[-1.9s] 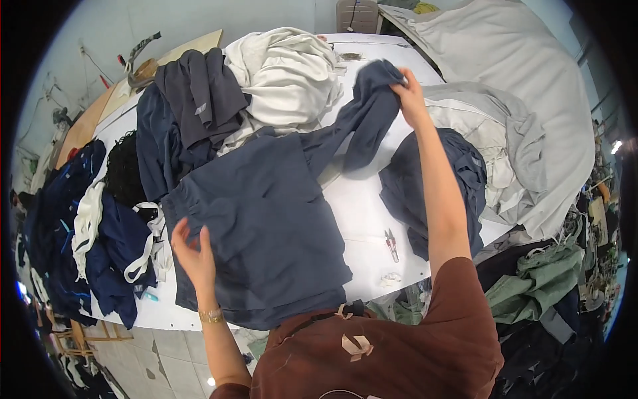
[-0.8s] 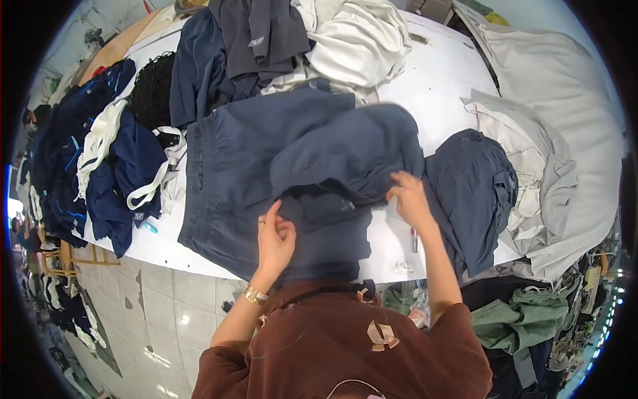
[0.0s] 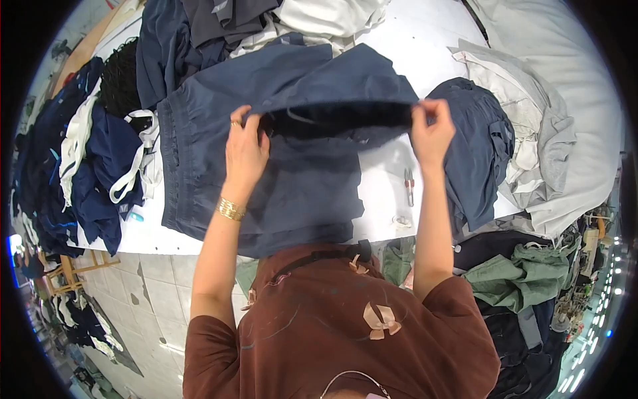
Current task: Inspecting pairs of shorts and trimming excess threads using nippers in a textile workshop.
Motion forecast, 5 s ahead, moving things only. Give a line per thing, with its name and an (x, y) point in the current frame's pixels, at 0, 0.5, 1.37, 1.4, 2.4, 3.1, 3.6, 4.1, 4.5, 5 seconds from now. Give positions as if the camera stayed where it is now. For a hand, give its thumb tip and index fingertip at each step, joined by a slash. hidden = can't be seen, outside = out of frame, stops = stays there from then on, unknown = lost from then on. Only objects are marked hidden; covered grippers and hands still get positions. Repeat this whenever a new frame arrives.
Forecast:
slate blue shorts: (339, 105) (396, 42) (237, 160) (241, 160) (241, 159) (253, 223) stops
slate blue shorts: (477, 150) (477, 150) (477, 150) (477, 150) (477, 150) (511, 82) (311, 20) (273, 147) (274, 148) (371, 144)
left hand: (260, 132)/(261, 116) (300, 73)/(260, 53) (190, 212)/(175, 209) (191, 212)/(174, 210) (173, 215)/(144, 208) (226, 101)/(215, 65) (226, 56)/(219, 19) (249, 183)/(231, 177) (244, 179)/(231, 170) (310, 271)/(340, 202)
right hand: (418, 105)/(424, 108) outside/(537, 10) (179, 97)/(184, 77) (176, 110)/(183, 86) (177, 108)/(184, 75) (529, 41)/(519, 37) (477, 28)/(466, 18) (333, 176)/(333, 166) (339, 172)/(341, 146) (551, 77)/(559, 65)

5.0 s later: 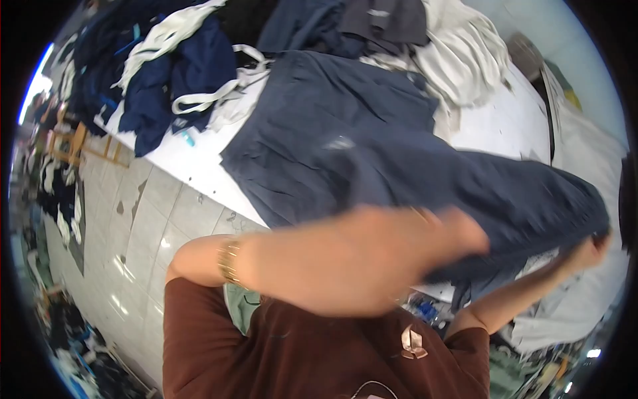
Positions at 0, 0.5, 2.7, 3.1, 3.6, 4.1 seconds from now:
slate blue shorts: (469, 204) (358, 160) hidden (281, 117) stops
white shorts: (164, 38) (164, 38) (152, 65) (144, 74) (152, 77) (137, 71)
left hand: (402, 278)/(460, 236) (315, 158)/(298, 140) (104, 75)/(98, 69) (131, 93)/(131, 84) (141, 93)/(139, 93) (93, 42)/(94, 44)
right hand: (590, 215)/(600, 209) (396, 32)/(394, 20) unknown

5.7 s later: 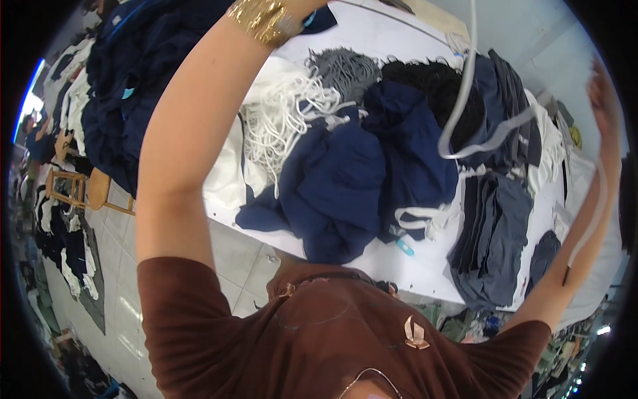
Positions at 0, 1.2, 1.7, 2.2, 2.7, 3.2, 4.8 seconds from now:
white shorts: (234, 155) (234, 155) (234, 155) (234, 155) (234, 155) (221, 113) (297, 109)
metal drawstring threading rod: hidden (424, 184) (406, 191) (408, 194) (395, 202) (419, 170) hidden
white drawstring: (469, 148) (367, 190) (356, 193) (359, 193) (397, 188) (371, 204) (455, 154)
left hand: outside (351, 181)/(349, 169) (340, 183)/(344, 166) (340, 185)/(346, 171) (341, 186)/(340, 182) (263, 75)/(251, 78) (251, 106)/(238, 106)

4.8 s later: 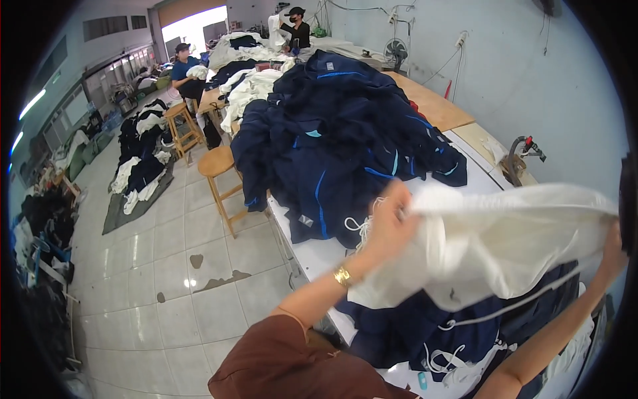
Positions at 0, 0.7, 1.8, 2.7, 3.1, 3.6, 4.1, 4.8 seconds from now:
white shorts: (478, 244) (401, 325) (408, 323) (416, 324) (412, 331) (529, 298) (562, 268) (400, 329)
metal drawstring threading rod: hidden hidden (464, 302) (502, 357) (517, 382) (529, 315) (521, 242) (483, 312)
white drawstring: (503, 309) hidden (467, 346) (483, 352) (461, 387) (480, 358) (467, 343) (471, 350)
left hand: (424, 219)/(417, 213) (422, 299)/(413, 295) (420, 278)/(411, 273) (407, 263)/(406, 257) (458, 330)/(473, 329) (605, 176)/(599, 166) unknown

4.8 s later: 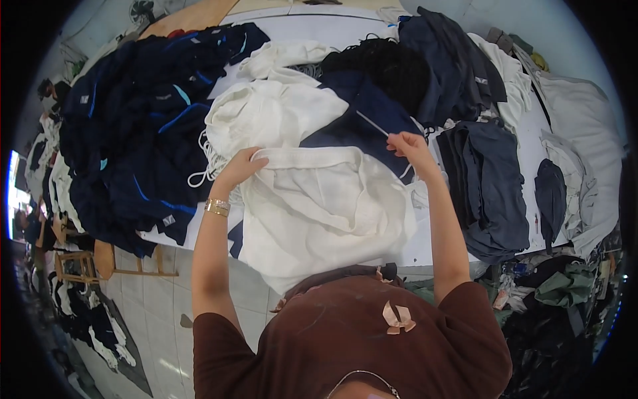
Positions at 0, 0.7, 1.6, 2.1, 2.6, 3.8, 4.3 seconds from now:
white shorts: (324, 214) (314, 215) (322, 213) (316, 209) (324, 222) (326, 180) (326, 193)
metal drawstring threading rod: (381, 130) (306, 177) (307, 157) (335, 150) hidden hidden hidden
white drawstring: (407, 172) hidden (389, 174) (405, 169) (409, 192) (414, 189) (406, 191)
left hand: (268, 160)/(269, 155) (264, 157)/(268, 156) (312, 175)/(307, 152) (288, 173)/(281, 169) (326, 191)/(319, 183) (272, 112)/(278, 112) (316, 163)/(307, 165)
right hand: (391, 136)/(393, 148) (322, 167)/(328, 173) (333, 152)/(344, 163) (359, 148)/(369, 157) (339, 177)/(367, 173) (400, 123)/(412, 121) (383, 139)/(396, 134)

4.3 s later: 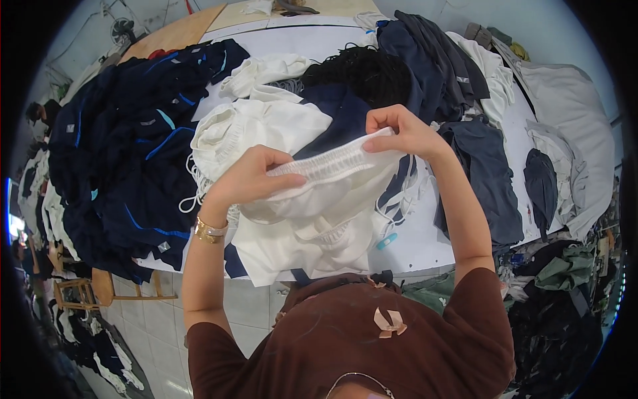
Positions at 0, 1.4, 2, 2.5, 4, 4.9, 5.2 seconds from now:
white shorts: (314, 209) (313, 207) (322, 217) (320, 206) (312, 231) (316, 221) (312, 224)
white drawstring: (394, 199) (394, 184) (370, 194) (370, 185) (392, 219) (388, 208) (387, 206)
left hand: (302, 180)/(294, 182) (239, 181)/(229, 186) (327, 171)/(326, 153) (310, 137)/(322, 152) (317, 189)/(313, 188) (306, 183)/(305, 176) (304, 189)/(306, 184)
right hand: (366, 150)/(378, 143) (397, 125)/(401, 140) (351, 128)/(360, 145) (348, 120)/(343, 134) (335, 178)/(338, 177) (341, 141)/(344, 147) (333, 150)/(331, 149)

